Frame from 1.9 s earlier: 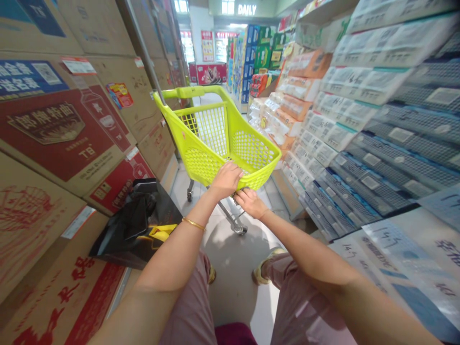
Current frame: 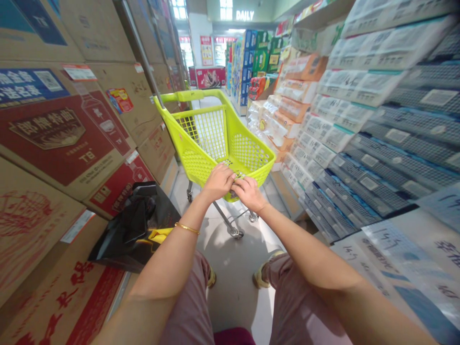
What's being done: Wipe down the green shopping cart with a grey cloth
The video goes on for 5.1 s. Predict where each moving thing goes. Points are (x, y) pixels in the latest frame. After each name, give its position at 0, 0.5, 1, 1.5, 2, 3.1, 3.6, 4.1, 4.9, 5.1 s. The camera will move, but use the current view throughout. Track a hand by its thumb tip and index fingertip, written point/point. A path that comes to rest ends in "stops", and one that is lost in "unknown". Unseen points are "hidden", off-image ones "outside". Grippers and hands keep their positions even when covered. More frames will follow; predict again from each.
lime green shopping cart: (216, 146) (217, 146) (217, 147) (220, 147) (225, 147) (235, 146) stops
grey cloth: (235, 186) (236, 188) (238, 182) (243, 181) (238, 183) (232, 183) (241, 185) (233, 200) stops
right hand: (235, 189)/(229, 187) (239, 189)/(233, 185) (246, 182)/(237, 177) (250, 183)/(243, 177) (245, 187)/(239, 178) (234, 187)/(227, 183) (245, 186)/(238, 182) (234, 205)/(229, 203) (231, 203)/(230, 202) (231, 199)/(229, 196)

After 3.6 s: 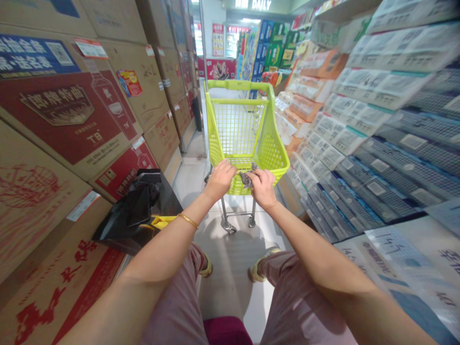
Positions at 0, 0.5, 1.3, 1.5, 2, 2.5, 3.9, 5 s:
grey cloth: (247, 178) (237, 193) (235, 193) (236, 190) (234, 190) (237, 177) (235, 189) (236, 180)
right hand: (251, 180)/(244, 175) (237, 198)/(232, 196) (235, 196)/(233, 195) (236, 191)/(234, 189) (233, 193)/(232, 192) (238, 178)/(232, 172) (236, 193)/(234, 191) (237, 181)/(232, 178)

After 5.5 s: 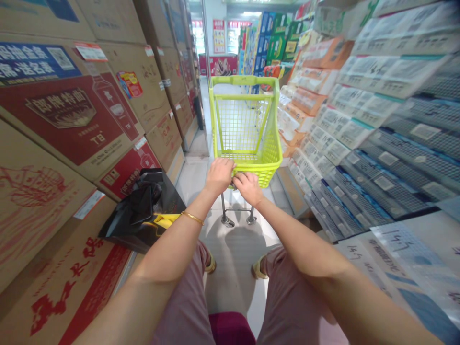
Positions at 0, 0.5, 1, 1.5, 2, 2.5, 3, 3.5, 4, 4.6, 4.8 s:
grey cloth: (234, 180) (236, 175) (233, 185) (238, 171) (236, 185) (237, 174) (235, 181) (235, 182) (243, 174) (243, 180) (241, 176)
left hand: (234, 165)/(233, 169) (235, 165)/(230, 168) (236, 165)/(231, 166) (234, 165)/(231, 169) (235, 163)/(231, 167) (234, 162)/(231, 168) (234, 164)/(230, 168) (234, 164)/(230, 167) (244, 161)/(241, 167) (242, 165)/(240, 167) (240, 165)/(238, 166)
right hand: (234, 184)/(231, 181) (237, 176)/(231, 171) (233, 189)/(231, 187) (242, 172)/(236, 167) (234, 189)/(233, 189) (238, 175)/(233, 170) (237, 181)/(233, 179) (235, 187)/(232, 185) (245, 174)/(239, 170) (243, 183)/(239, 180) (243, 176)/(238, 173)

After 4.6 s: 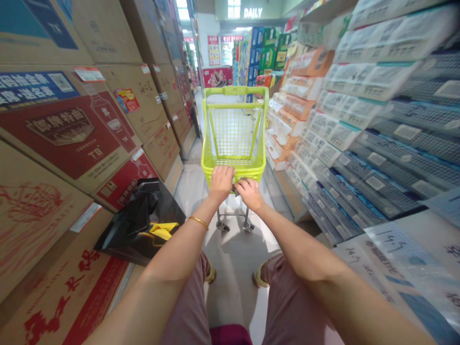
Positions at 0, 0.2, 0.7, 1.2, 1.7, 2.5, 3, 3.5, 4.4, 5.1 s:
grey cloth: (238, 186) (235, 182) (234, 188) (235, 175) (233, 185) (233, 187) (237, 173) (236, 185) stops
right hand: (237, 189)/(234, 186) (237, 182)/(232, 179) (233, 191)/(231, 188) (239, 174)/(233, 171) (234, 188)/(230, 185) (234, 190)/(231, 187) (243, 174)/(235, 169) (238, 189)/(233, 187) stops

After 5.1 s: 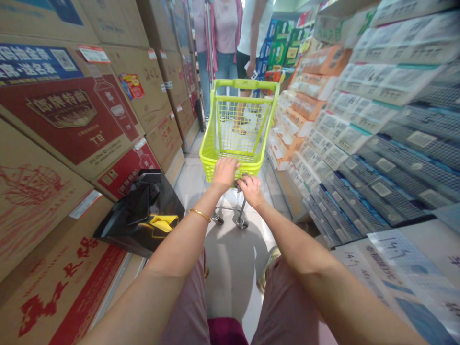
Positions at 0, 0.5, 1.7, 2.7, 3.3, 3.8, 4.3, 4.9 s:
grey cloth: (240, 183) (242, 170) (251, 163) (259, 165) (235, 166) (253, 166) (240, 168) (238, 173)
left hand: (238, 164)/(238, 167) (236, 165)/(237, 167) (225, 160)/(224, 166) (231, 162)/(227, 168) (230, 163)/(227, 168) (233, 164)/(230, 169) (232, 165)/(230, 167) (233, 168)/(231, 173)
right hand: (240, 186)/(236, 183) (244, 172)/(237, 168) (257, 163)/(250, 160) (262, 167)/(256, 162) (238, 167)/(234, 163) (258, 168)/(250, 163) (246, 170)/(239, 165) (245, 175)/(239, 170)

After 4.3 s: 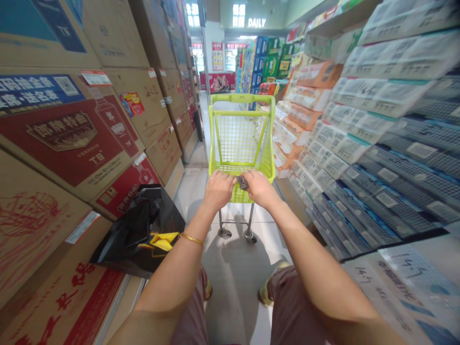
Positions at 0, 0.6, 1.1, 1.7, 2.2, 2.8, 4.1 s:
grey cloth: (242, 182) (241, 188) (268, 187) (240, 187) (250, 187) (253, 194) (235, 195)
right hand: (248, 184)/(241, 179) (248, 190)/(242, 185) (272, 189)/(264, 184) (246, 190)/(238, 184) (254, 189)/(248, 185) (256, 196)/(248, 189) (237, 196)/(234, 189)

